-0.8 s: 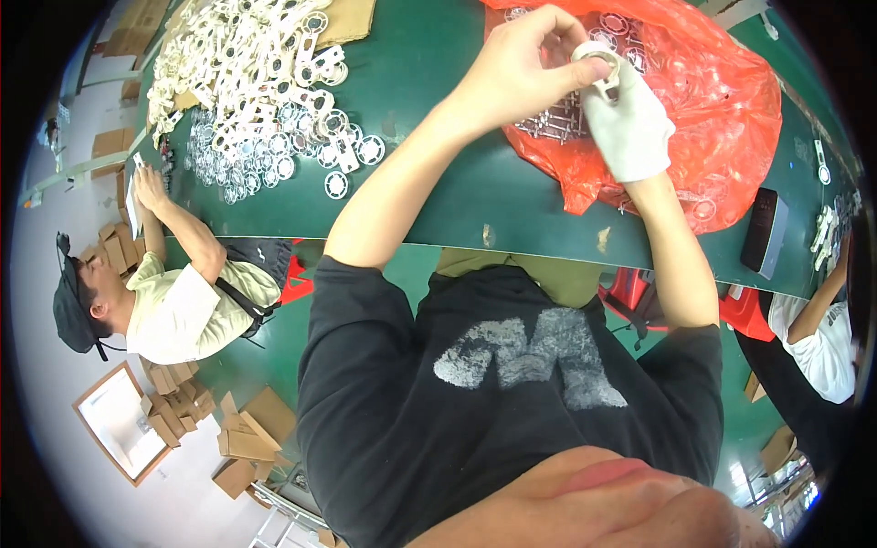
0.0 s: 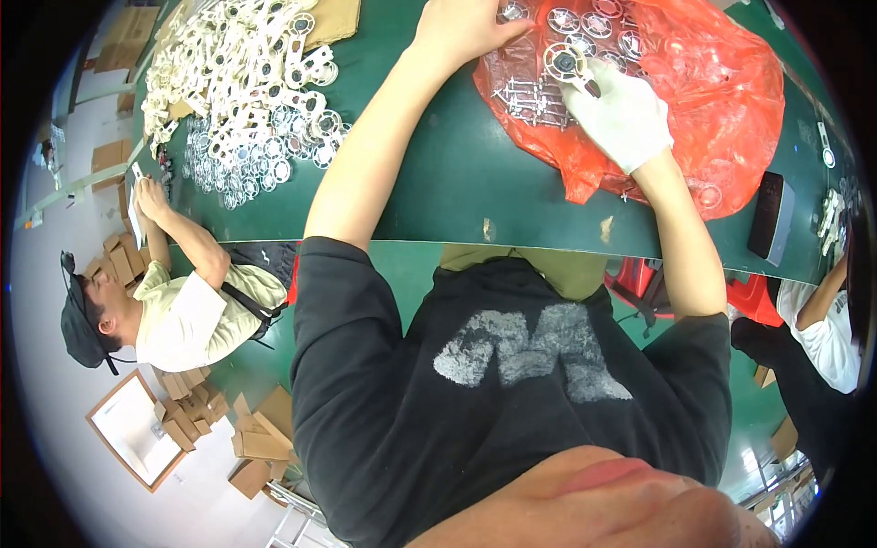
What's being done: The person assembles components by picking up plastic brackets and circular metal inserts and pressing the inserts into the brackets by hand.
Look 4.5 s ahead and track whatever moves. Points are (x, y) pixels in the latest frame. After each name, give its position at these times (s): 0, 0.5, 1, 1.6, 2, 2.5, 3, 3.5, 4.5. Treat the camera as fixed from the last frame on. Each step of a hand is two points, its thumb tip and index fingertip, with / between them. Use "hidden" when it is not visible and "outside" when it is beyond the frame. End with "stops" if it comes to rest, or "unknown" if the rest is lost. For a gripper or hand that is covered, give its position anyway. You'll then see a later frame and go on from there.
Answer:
white plastic bracket: (569, 66) (570, 70) (569, 73) (562, 100) (566, 102) (560, 101) hidden hidden hidden
circular metal insert: (514, 12) (531, 3) (503, 12) (552, 94) (557, 97) hidden hidden hidden hidden
left hand: (523, 21)/outside (543, 9)/outside (500, 1)/outside (553, 119)/(557, 69) (554, 119)/(572, 74) (566, 121)/(580, 79) outside (308, 79)/(305, 54) (564, 78)/(540, 58)
right hand: (570, 86)/(580, 65) (566, 90)/(579, 79) (576, 90)/(582, 75) (563, 111)/(570, 98) (560, 114)/(561, 88) (547, 120)/(545, 100) (547, 105)/(550, 74) (546, 106)/(543, 93) (620, 32)/(611, 61)

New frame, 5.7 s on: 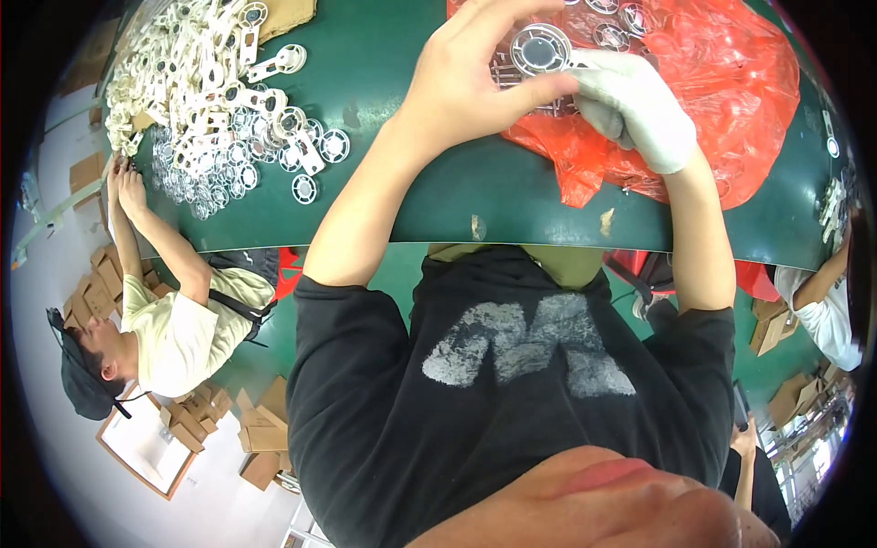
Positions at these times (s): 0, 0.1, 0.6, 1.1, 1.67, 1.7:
white plastic bracket: (556, 56) (553, 54) (559, 61) (562, 71) (518, 67) (518, 62)
circular metal insert: (539, 49) (535, 48) (546, 53) (560, 76) hidden hidden
left hand: (567, 60)/(568, 14) (557, 81)/(560, 17) (566, 100)/(558, 16) (587, 129)/(596, 35) (539, 77)/(534, 40) (535, 70)/(529, 36)
right hand: (570, 66)/(560, 93) (571, 69)/(563, 89) (574, 73)/(582, 106) (542, 91)/(528, 79) (506, 90)/(508, 77) (506, 86)/(510, 74)

